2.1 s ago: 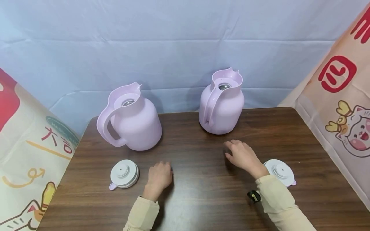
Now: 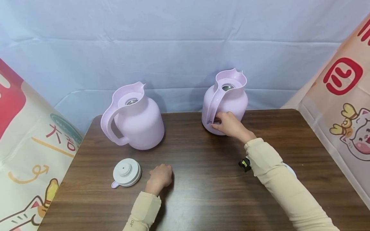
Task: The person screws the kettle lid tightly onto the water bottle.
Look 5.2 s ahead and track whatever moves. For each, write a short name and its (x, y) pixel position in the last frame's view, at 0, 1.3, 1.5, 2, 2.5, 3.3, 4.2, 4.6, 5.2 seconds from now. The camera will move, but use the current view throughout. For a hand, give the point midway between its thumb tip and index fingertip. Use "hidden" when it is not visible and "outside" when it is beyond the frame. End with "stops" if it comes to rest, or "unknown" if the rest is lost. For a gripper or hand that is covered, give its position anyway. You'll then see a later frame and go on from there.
lilac thermos kettle: (225, 106) (220, 109) (219, 111) (214, 115) (210, 119) (201, 123) stops
left hand: (172, 175) (172, 175) (172, 175) (172, 175) (172, 176) (172, 176) (174, 175) (182, 167) (194, 152)
right hand: (217, 124) (218, 132) (218, 134) (215, 141) (211, 146) (204, 151) (204, 151) (206, 152) (225, 151)

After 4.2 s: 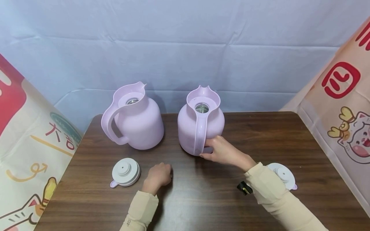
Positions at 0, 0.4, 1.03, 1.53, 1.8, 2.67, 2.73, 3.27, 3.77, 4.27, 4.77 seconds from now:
white and lilac kettle lid: (281, 176) (281, 176) (281, 176) (281, 176) (281, 176) hidden hidden hidden (270, 173) (263, 166) (256, 152)
left hand: (174, 175) (182, 167) (194, 152) (201, 153) stops
right hand: (204, 152) (206, 153) (224, 152) (247, 157) (261, 162) unknown

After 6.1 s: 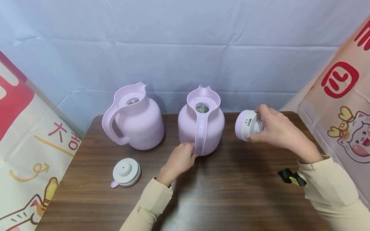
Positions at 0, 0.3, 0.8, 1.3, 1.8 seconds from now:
white and lilac kettle lid: (249, 126) (250, 120) (248, 108) (242, 92) hidden
right hand: (257, 126) (258, 121) (257, 109) (251, 95) unknown

